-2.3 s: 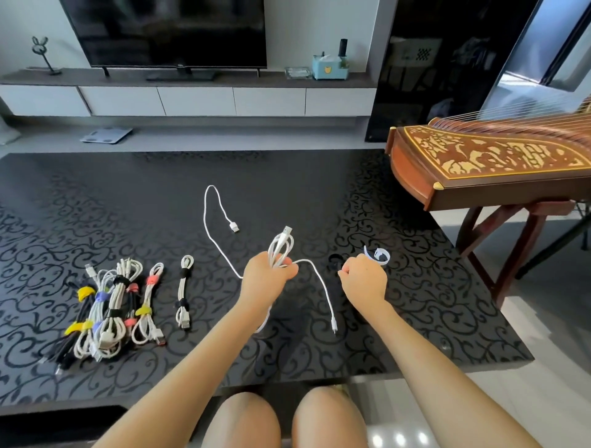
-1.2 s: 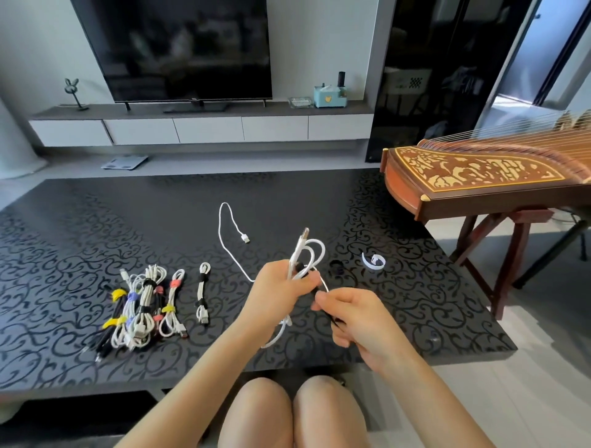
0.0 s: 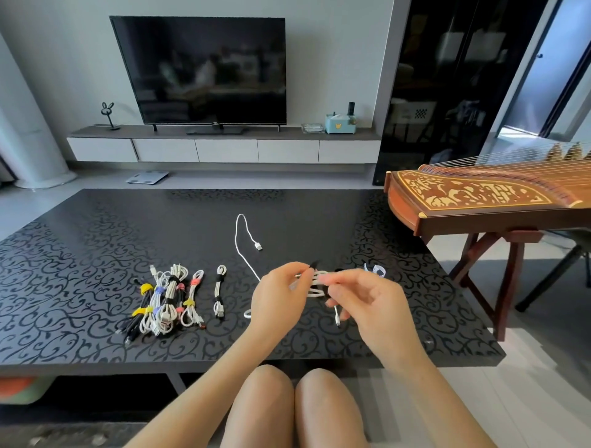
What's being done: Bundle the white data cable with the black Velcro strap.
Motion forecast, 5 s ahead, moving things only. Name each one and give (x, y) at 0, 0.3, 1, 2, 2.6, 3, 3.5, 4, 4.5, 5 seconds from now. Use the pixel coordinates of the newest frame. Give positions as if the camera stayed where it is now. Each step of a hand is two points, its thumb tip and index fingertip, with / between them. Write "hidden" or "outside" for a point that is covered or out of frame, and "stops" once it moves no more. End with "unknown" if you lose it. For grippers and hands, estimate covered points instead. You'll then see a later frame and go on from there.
white data cable: (295, 291) (306, 294) (299, 295) (308, 297) (310, 294) (318, 279) (325, 270) (328, 265) (322, 283) (342, 328)
black Velcro strap: (316, 272) (331, 276) (331, 287) (331, 267) (329, 268) (340, 256) (347, 255) (346, 254) (350, 272) (366, 333)
left hand: (309, 268)/(315, 280) (317, 272)/(325, 279) (317, 273)/(323, 277) (334, 273)/(330, 288) (325, 275)/(330, 284) (328, 257)/(326, 266) (342, 255)/(334, 269) (331, 243)/(328, 257) (331, 267)/(333, 267) (356, 325)/(352, 317)
right hand: (331, 286)/(320, 280) (335, 258)/(331, 252) (339, 268)/(325, 269) (362, 268)/(357, 282) (336, 272)/(345, 292) (349, 268)/(368, 274) (348, 268)/(361, 288) (350, 266)/(368, 289) (360, 290)/(351, 304) (346, 311)/(334, 296)

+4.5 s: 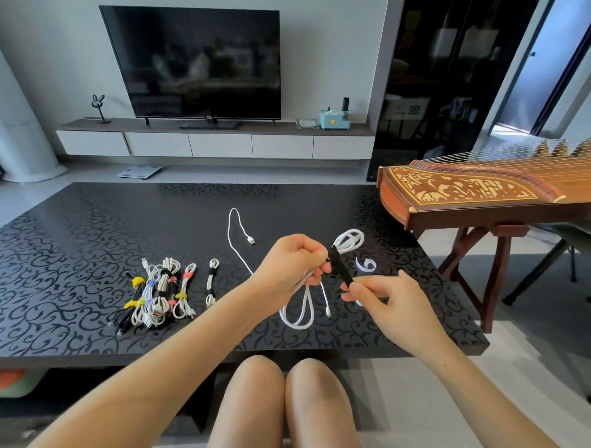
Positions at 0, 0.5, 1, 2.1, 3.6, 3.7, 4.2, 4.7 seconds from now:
white data cable: (311, 273) (330, 316) (308, 325) (309, 296) (303, 331) (303, 332) (342, 286) (289, 274)
black Velcro strap: (338, 262) (353, 321) (334, 302) (336, 301) (326, 327) (326, 327) (308, 301) (295, 283)
left hand: (320, 258)/(322, 258) (343, 313)/(338, 305) (325, 310)/(304, 296) (330, 291)/(313, 289) (318, 317)/(306, 298) (316, 314)/(307, 297) (285, 261)/(285, 271) (284, 249)/(286, 259)
right hand: (348, 280)/(338, 293) (334, 300)/(323, 286) (334, 296)/(337, 302) (351, 284)/(339, 324) (309, 327)/(323, 323) (308, 325)/(323, 327) (341, 300)/(353, 304) (320, 274)/(310, 296)

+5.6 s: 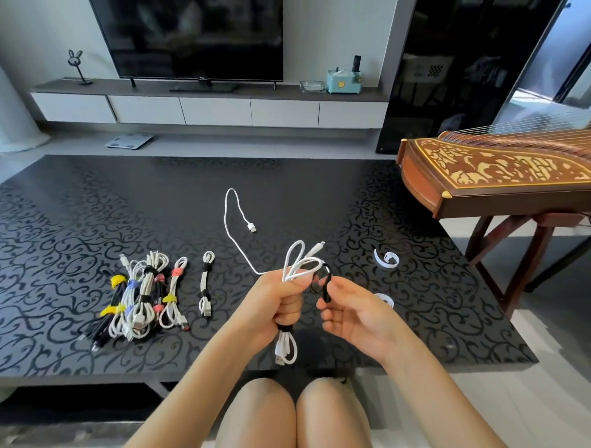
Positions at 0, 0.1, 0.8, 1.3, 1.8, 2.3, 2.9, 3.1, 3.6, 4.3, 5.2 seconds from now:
white data cable: (291, 303) (293, 316) (291, 363) (320, 364) (320, 359) (337, 407) (347, 417) (347, 424) (358, 411) (366, 423) (395, 379)
black Velcro strap: (285, 327) (287, 341) (287, 400) (292, 408) (299, 417) (307, 428) (318, 437) (319, 445) hidden hidden (382, 430)
black Velcro strap: (326, 283) (327, 296) (383, 322) (307, 319) (337, 350) (354, 379) (373, 397) (371, 393) (378, 396) (386, 399) (404, 329)
left hand: (310, 277)/(312, 285) (315, 287)/(305, 297) (318, 332)/(334, 334) (331, 313)/(328, 383) (336, 306)/(310, 352) (358, 350)/(372, 404) (367, 376)/(369, 379) (364, 405)/(376, 398) (372, 374)/(382, 392) (381, 385)/(385, 398) (414, 370)/(452, 366)
right hand: (323, 288)/(313, 287) (324, 298)/(315, 297) (382, 315)/(376, 332) (326, 333)/(312, 330) (349, 379)/(353, 392) (356, 392)/(351, 384) (378, 408)/(389, 387) (377, 382)/(378, 385) (404, 326)/(394, 337) (402, 407)/(400, 394) (415, 294)/(450, 320)

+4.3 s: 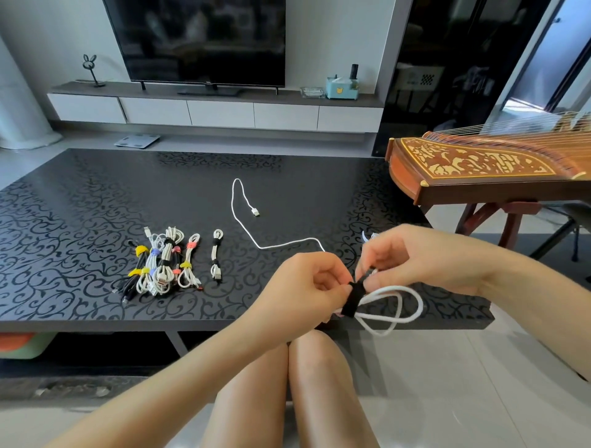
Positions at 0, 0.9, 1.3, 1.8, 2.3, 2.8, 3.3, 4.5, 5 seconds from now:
white data cable: (338, 309) (352, 262) (303, 188) (304, 188) (311, 182) (318, 174) (326, 172) (350, 197) (353, 198)
black Velcro strap: hidden (343, 290) (301, 215) (296, 214) (297, 213) (304, 203) (310, 193) hidden (331, 222)
black Velcro strap: (353, 297) (365, 244) (299, 165) (314, 165) (322, 154) (342, 166) (358, 158) (373, 192) (367, 179)
left hand: (350, 288)/(351, 292) (365, 258)/(385, 250) (300, 161)/(310, 185) (312, 167)/(329, 176) (319, 149)/(329, 168) (329, 159)/(339, 174) (348, 138)/(339, 156) (368, 194)/(348, 205) (367, 175)/(371, 194)
right hand: (359, 290)/(361, 289) (372, 224)/(391, 234) (375, 211)/(395, 254) (326, 158)/(306, 156) (328, 166)/(320, 183) (349, 180)/(342, 195) (367, 166)/(345, 152) (373, 177)/(368, 179) (375, 176)/(354, 168)

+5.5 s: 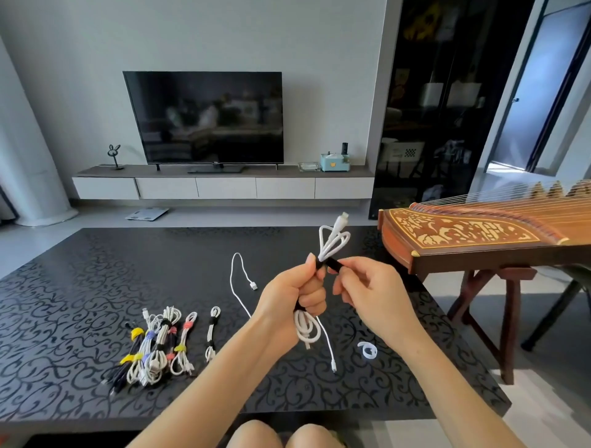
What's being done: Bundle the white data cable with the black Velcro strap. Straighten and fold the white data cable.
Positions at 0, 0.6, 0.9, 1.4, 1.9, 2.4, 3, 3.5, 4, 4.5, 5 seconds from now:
white data cable: (312, 282) (306, 278) (313, 288) (327, 312) (332, 306) (320, 322) (202, 330) (191, 322) (192, 330) stops
white data cable: (248, 314) (248, 314) (248, 314) (248, 314) (248, 314) (248, 314) (248, 314) (248, 314) (256, 311) (293, 332) (302, 318)
black Velcro strap: (300, 308) hidden hidden hidden hidden (316, 336) hidden hidden (198, 340) stops
black Velcro strap: (328, 263) (331, 277) (336, 278) (348, 298) (347, 290) (279, 306) (225, 318) (207, 319) (191, 320) stops
left hand: (317, 257)/(322, 277) (323, 269)/(319, 290) (329, 275)/(317, 296) (333, 294)/(324, 305) (342, 292)/(333, 302) (323, 318)/(323, 306) (216, 336)/(221, 345) (218, 324)/(213, 321) (293, 311)/(298, 320) (294, 283)/(302, 303) (248, 225)/(291, 245)
right hand: (342, 267)/(325, 269) (340, 297)/(317, 293) (337, 292)/(324, 304) (345, 308)/(336, 304) (343, 296)/(336, 303) (327, 292)/(338, 315) (248, 324)/(247, 340) (315, 334)/(328, 334) (296, 355)/(302, 360) (285, 304)/(276, 293) (291, 260)/(283, 276)

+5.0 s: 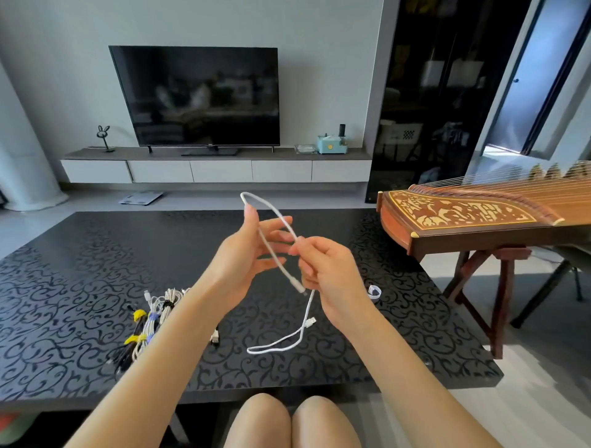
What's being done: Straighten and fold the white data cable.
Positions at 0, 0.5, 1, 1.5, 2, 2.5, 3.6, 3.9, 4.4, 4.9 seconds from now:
white data cable: (310, 296) (286, 271) (252, 314) (289, 279) (288, 282) (284, 264) (291, 295) (298, 290) (300, 299) (313, 324)
left hand: (253, 204)/(297, 225) (167, 137)/(197, 169) (258, 201)/(264, 240) (303, 292)/(312, 280) (286, 265)/(295, 276) (289, 226)/(296, 245) (323, 304)/(297, 308) (333, 294)/(323, 301) (310, 291)/(311, 297) (322, 291)/(336, 329)
right hand: (297, 240)/(289, 255) (301, 309)/(300, 331) (288, 261)/(283, 281) (309, 213)/(307, 229) (301, 231)/(300, 240) (306, 214)/(293, 219) (307, 271)/(326, 259) (309, 257)/(322, 262) (336, 242)/(336, 246) (330, 283)/(338, 315)

